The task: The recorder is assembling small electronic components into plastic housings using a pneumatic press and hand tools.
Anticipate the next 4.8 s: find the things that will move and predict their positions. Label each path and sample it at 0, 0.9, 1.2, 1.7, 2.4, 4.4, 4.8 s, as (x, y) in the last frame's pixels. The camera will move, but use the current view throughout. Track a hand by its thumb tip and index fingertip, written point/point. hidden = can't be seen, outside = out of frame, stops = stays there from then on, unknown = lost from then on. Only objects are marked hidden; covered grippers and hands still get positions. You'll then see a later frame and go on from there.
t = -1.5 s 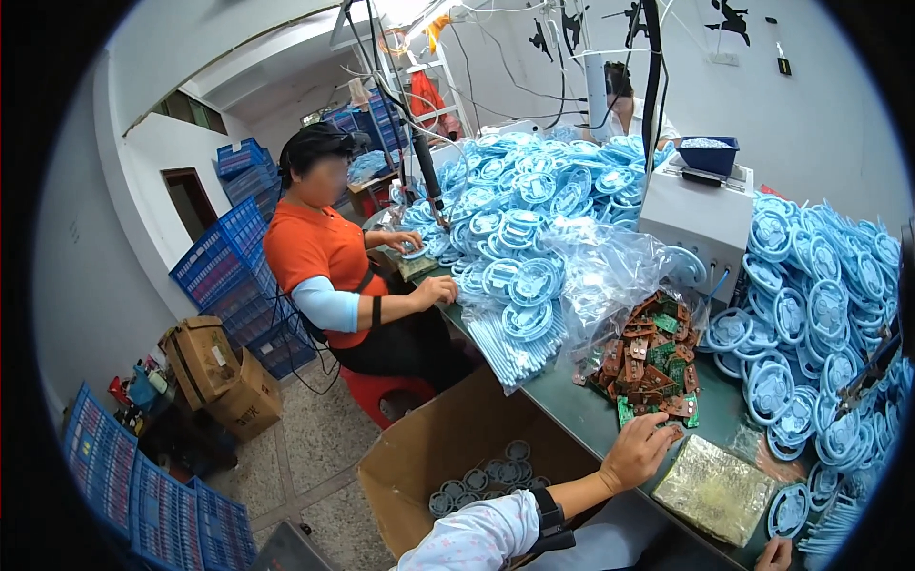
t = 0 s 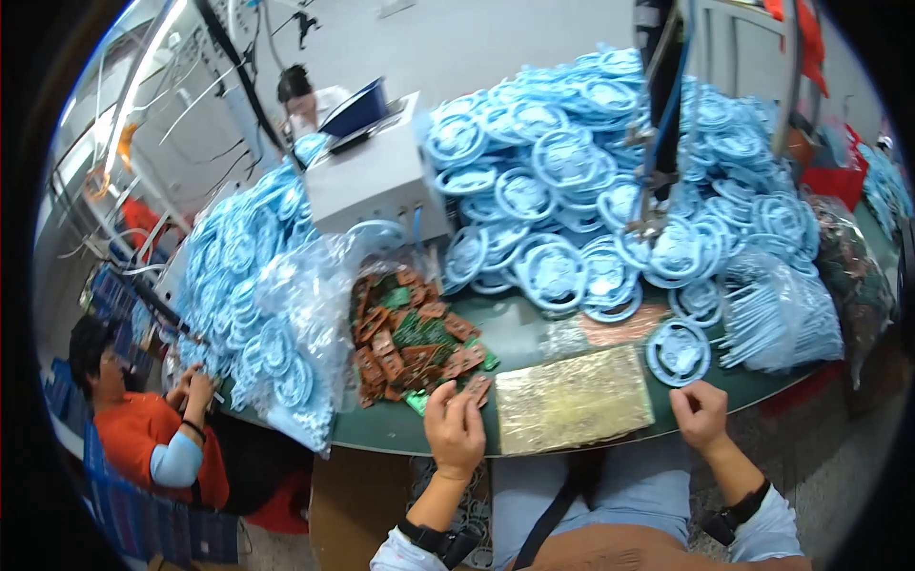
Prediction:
left hand: (468, 402)/(467, 394) (479, 400)/(476, 392) (477, 399)/(475, 391) (477, 404)/(474, 395) (483, 404)/(480, 395) (522, 494)/(501, 487) (528, 503)/(512, 506)
right hand: (674, 391)/(681, 401) (674, 390)/(683, 401) (669, 392)/(680, 402) (673, 400)/(681, 410) (677, 391)/(687, 403) (667, 391)/(673, 398) (663, 366)/(673, 369)

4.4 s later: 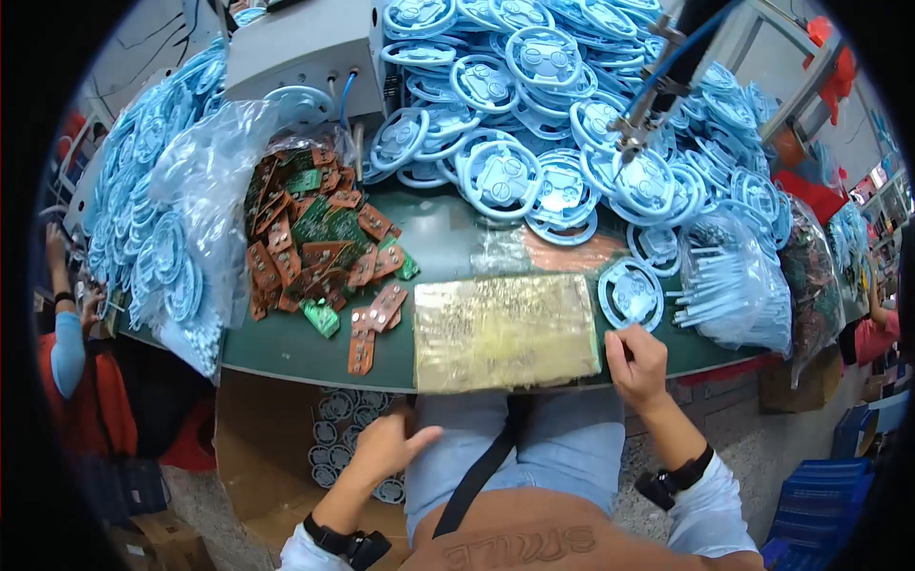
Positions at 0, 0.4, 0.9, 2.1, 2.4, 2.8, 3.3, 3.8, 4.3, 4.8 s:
left hand: (434, 432)/(408, 421) (440, 444)/(422, 445) (425, 476)/(408, 476) (431, 470)/(416, 472) (449, 465)/(437, 467) (450, 454)/(435, 458) (425, 457)/(413, 453) (456, 469)/(448, 447) (406, 441)/(404, 427) (343, 434)/(347, 420)
right hand: (609, 333)/(614, 343) (605, 304)/(614, 311) (612, 309)/(618, 308) (618, 310)/(623, 317) (615, 316)/(621, 321) (614, 319)/(618, 325) (603, 345)/(606, 349) (593, 327)/(598, 331) (606, 306)/(612, 311) (635, 273)/(643, 277)

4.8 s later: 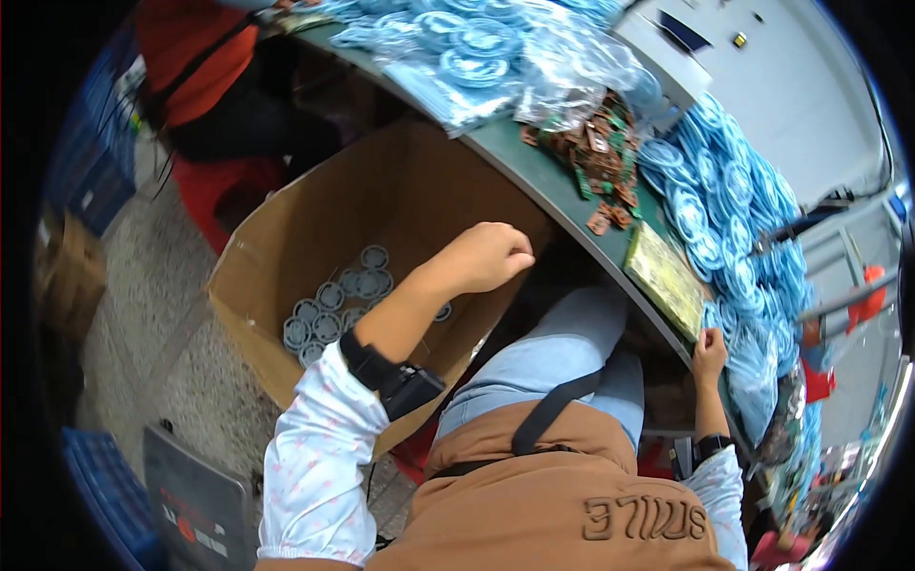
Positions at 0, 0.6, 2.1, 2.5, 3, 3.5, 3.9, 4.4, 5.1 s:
light blue steering wheel housing: hidden hidden (786, 327) (786, 327) (786, 327) (786, 327) (786, 327) (790, 319) (772, 305)
left hand: (529, 263)/(525, 259) (545, 297)/(541, 293) (588, 326)/(585, 322) (623, 264)/(620, 251) (614, 252)/(609, 253) (611, 250)/(607, 254) (620, 244)/(618, 251) (612, 251)/(608, 255) (616, 252)/(614, 254)
right hand: (703, 328)/(704, 336) (703, 331)/(704, 336) (688, 351)/(689, 354) (691, 354)/(704, 341) (690, 349)/(702, 337) (718, 332)/(726, 326) (780, 347)/(784, 361) (783, 330)/(790, 339) (760, 330)/(772, 324)

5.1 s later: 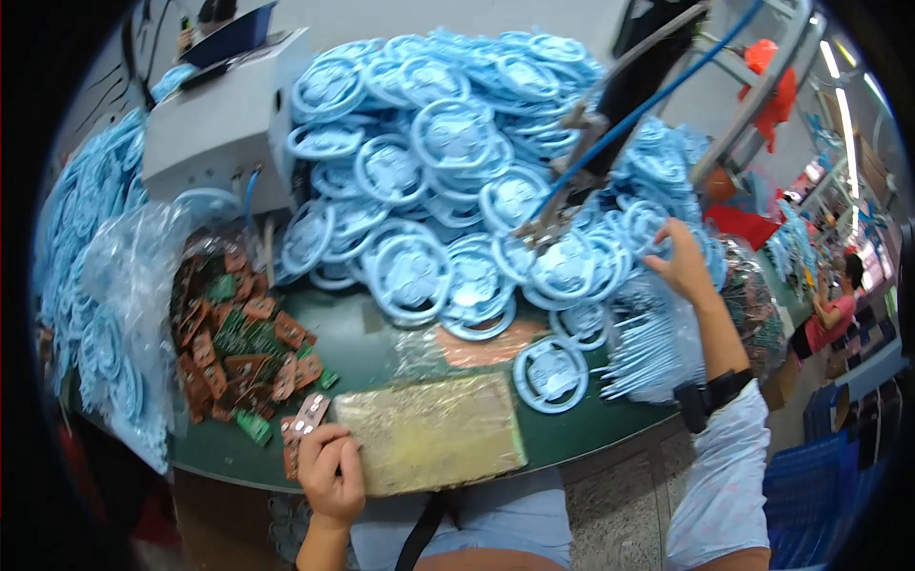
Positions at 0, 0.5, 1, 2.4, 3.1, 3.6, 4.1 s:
light blue steering wheel housing: (648, 230) (678, 248) (428, 444) stops
black pneumatic screwdriver with blue hose: (629, 93) (629, 93) (629, 93) (578, 349) (655, 241) (662, 215) (654, 152)
brown circuit board with buttons: (310, 414) (310, 414) (310, 414) (310, 414) (316, 406) (319, 418) (367, 445)
left hand: (350, 444)/(352, 444) (370, 458)/(363, 449) (413, 479)/(442, 438) (431, 440)/(424, 427) (343, 426)/(324, 397) (316, 438)/(315, 404) (364, 464)/(363, 445)
right hand: (652, 258)/(665, 240) (663, 287)/(703, 218) (564, 332)/(564, 297) (816, 182)/outside (682, 104)/(622, 51) (678, 129)/(640, 76) (655, 105)/(618, 67)

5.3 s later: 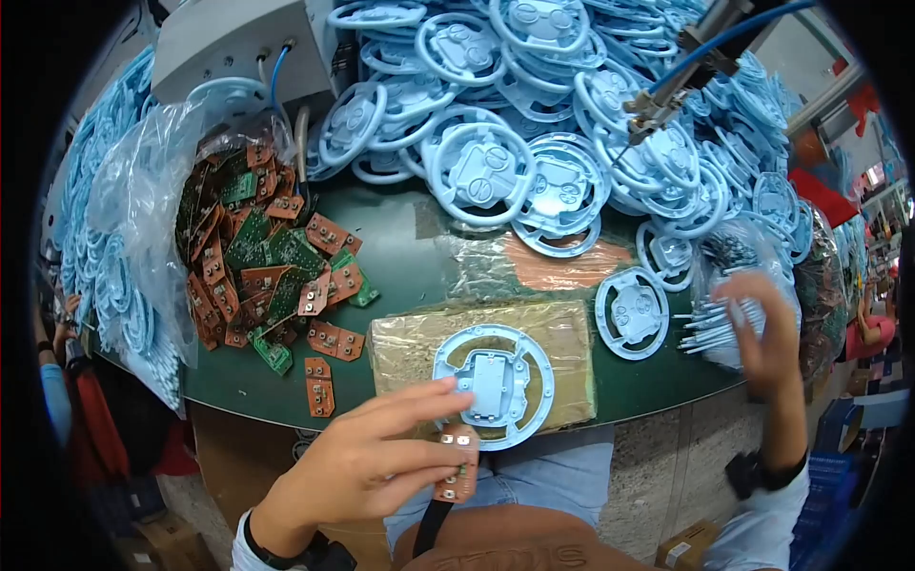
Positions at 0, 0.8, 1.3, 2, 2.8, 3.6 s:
black pneumatic screwdriver with blue hose: (722, 36) (722, 36) (722, 36) (722, 36) (722, 36) (857, 195)
brown circuit board with buttons: (457, 463) (453, 449) (461, 448) (489, 387) (495, 383) (484, 393)
thin light blue plastic rod: hidden (581, 394) (597, 387) (599, 390) (606, 383) (596, 395)
left hand: (437, 465)/(456, 450) (451, 460)/(467, 442) (459, 464)/(480, 438) (473, 411)/(490, 388) (497, 435)/(528, 393) (501, 433)/(527, 404)
right hand: (717, 316)/(719, 304) (587, 402)/(579, 388) (593, 408)/(566, 386) (590, 409)/(564, 384) (600, 401)/(576, 378) unknown

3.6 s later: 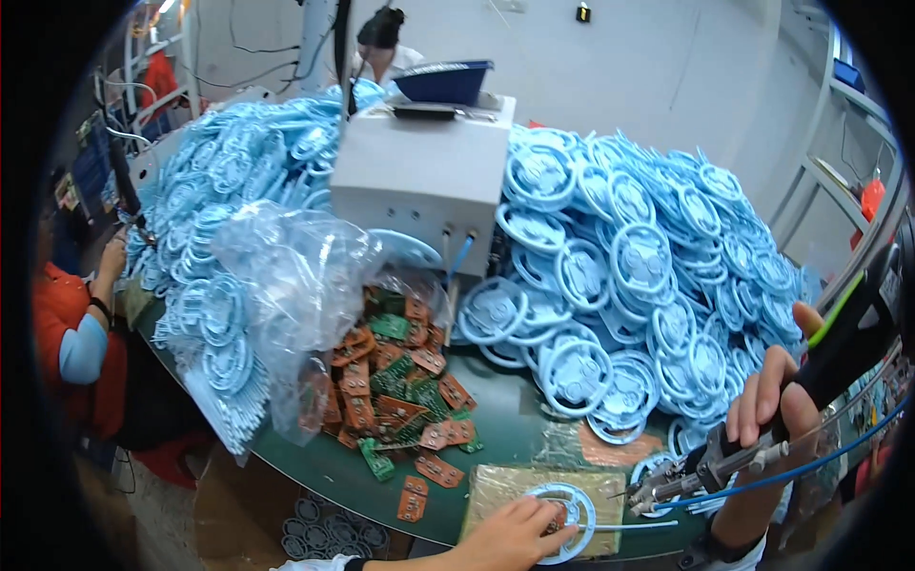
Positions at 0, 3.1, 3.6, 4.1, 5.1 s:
black pneumatic screwdriver with blue hose: (808, 393) (644, 490) (647, 484) (650, 478) hidden
thin light blue plastic rod: (626, 527) hidden (603, 520) (605, 518) (612, 504)
left hand: (552, 549)/(576, 531) (553, 549)/(573, 526) (553, 552)/(564, 526) (542, 569)/(547, 530) (547, 561)/(550, 517)
right hand: (797, 380)/(801, 291) (779, 470)/(780, 344) unknown

